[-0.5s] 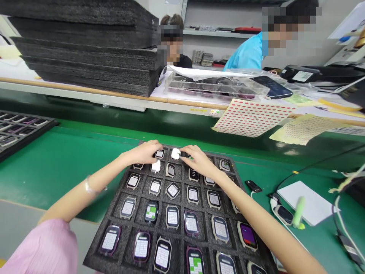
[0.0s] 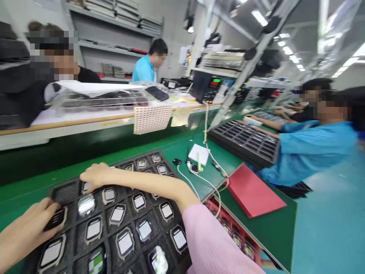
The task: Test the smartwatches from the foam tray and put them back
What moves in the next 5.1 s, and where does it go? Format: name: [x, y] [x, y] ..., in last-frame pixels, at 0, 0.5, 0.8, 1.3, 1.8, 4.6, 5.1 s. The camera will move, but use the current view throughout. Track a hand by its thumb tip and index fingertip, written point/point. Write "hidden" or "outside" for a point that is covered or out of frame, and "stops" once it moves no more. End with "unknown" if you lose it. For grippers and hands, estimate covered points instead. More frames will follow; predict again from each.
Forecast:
silver smartwatch: [66, 199] [76, 188] [97, 186] [96, 190] [98, 193] hidden hidden
silver smartwatch: [87, 186] [122, 166] [128, 163] [125, 166] [125, 169] hidden hidden
right hand: [88, 192]/[88, 185] [123, 173]/[119, 164] [128, 170]/[126, 157] [126, 166]/[123, 159] [125, 167]/[123, 162] unknown

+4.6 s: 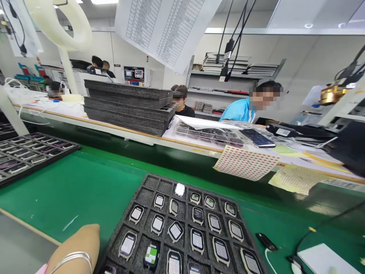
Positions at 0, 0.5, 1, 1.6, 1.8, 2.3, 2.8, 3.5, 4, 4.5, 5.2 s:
silver smartwatch: hidden hidden [148, 190] [169, 207] [169, 207] [167, 207] [165, 207] [163, 204] [144, 196] hidden hidden
silver smartwatch: hidden hidden [205, 198] [197, 202] [195, 202] [192, 203] [190, 206] [179, 191] [162, 185] stops
silver smartwatch: [159, 201] [159, 201] [159, 201] [159, 201] [159, 201] [159, 201] [159, 201] [159, 201] [159, 201] [157, 201] [176, 192]
silver smartwatch: [174, 206] [174, 206] [174, 206] [174, 206] [174, 206] [174, 206] [174, 206] [174, 206] [174, 206] [171, 206] [196, 213]

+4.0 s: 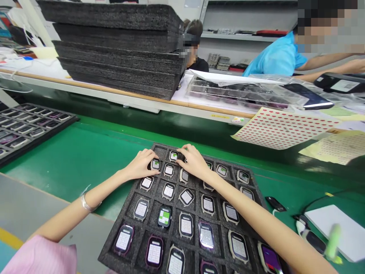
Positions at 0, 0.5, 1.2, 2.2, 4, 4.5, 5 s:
silver smartwatch: [169, 170] [168, 171] [187, 167] [185, 181] hidden hidden [166, 162]
silver smartwatch: [184, 176] [184, 176] [215, 187] [219, 188] hidden hidden [222, 179]
left hand: [159, 172]/[158, 161] [169, 177]/[171, 168] [200, 179]/[198, 159] [201, 179]/[202, 171] unknown
right hand: [179, 160]/[176, 152] [182, 183]/[182, 171] [209, 195]/[212, 176] [224, 182]/[212, 175] unknown

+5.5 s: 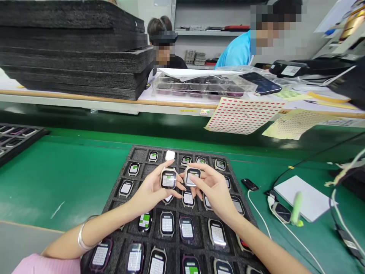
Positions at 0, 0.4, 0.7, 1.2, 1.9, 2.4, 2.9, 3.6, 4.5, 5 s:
silver smartwatch: [168, 179] [164, 175] [164, 175] [162, 176] [158, 174] [150, 168] stops
silver smartwatch: [193, 177] [188, 177] [188, 177] [188, 181] [183, 179] [164, 172] [168, 175] hidden hidden hidden
silver smartwatch: [189, 176] [189, 176] [189, 176] [189, 176] [189, 176] [189, 176] [189, 176] [187, 175] [178, 176] [177, 180]
silver smartwatch: [205, 179] [205, 179] [205, 179] [205, 179] [205, 179] [205, 179] [205, 179] [211, 168] [190, 172] [190, 168]
left hand: [177, 188]/[176, 159] [171, 175]/[172, 156] [175, 186]/[171, 156] [171, 175]/[171, 158] [168, 179]/[166, 156] [158, 177]/[157, 158] [159, 176]/[162, 163] [188, 184]/[187, 171] [180, 185]/[182, 169] [180, 193]/[179, 169]
right hand: [190, 175]/[188, 165] [188, 184]/[186, 161] [189, 183]/[185, 163] [192, 180]/[184, 167] [181, 188]/[179, 162] [163, 179]/[162, 167] [207, 184]/[202, 176] [214, 175]/[210, 160] [189, 178]/[184, 171] [184, 178]/[182, 173]

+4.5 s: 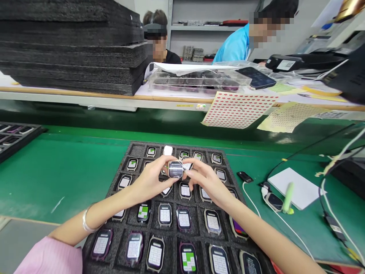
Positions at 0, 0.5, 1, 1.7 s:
silver smartwatch: [176, 170] [173, 172] [163, 168] [165, 173]
left hand: [177, 176]/[179, 161] [176, 184]/[176, 161] [163, 179]/[171, 162] [172, 172]/[177, 165]
right hand: [185, 170]/[181, 163] [180, 169]/[178, 166] [194, 162]/[189, 151] [197, 165]/[193, 151]

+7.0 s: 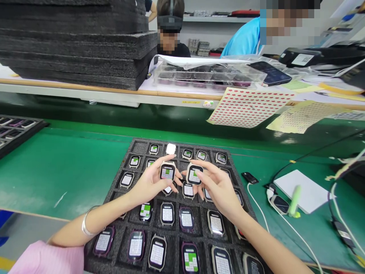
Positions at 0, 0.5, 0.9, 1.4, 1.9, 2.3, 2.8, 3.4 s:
silver smartwatch: [167, 172] [166, 170] [167, 172] [188, 170] [189, 166] stops
silver smartwatch: [194, 174] [191, 174] [192, 175] [209, 173] [207, 168] stops
silver smartwatch: [127, 179] [127, 179] [127, 179] [127, 179] [127, 179] [127, 179] [128, 171] [146, 160]
silver smartwatch: [225, 174] [225, 174] [225, 174] [225, 174] [225, 174] [225, 174] [220, 164] [202, 152]
black foam watch tray: [177, 205] [177, 205] [177, 205] [177, 205] [177, 205] [178, 202] [178, 193] [178, 193]
left hand: [178, 178]/[177, 156] [176, 181]/[175, 155] [180, 183]/[175, 154] [190, 179]/[193, 164] [158, 172]/[160, 153] [127, 185]/[124, 165] [126, 176]/[132, 170] [149, 170]/[149, 156]
right hand: [196, 171]/[191, 161] [191, 181]/[188, 159] [190, 185]/[188, 158] [208, 178]/[204, 164] [227, 181]/[224, 170] [220, 174]/[219, 165] [217, 166]/[218, 161] [200, 160]/[200, 144]

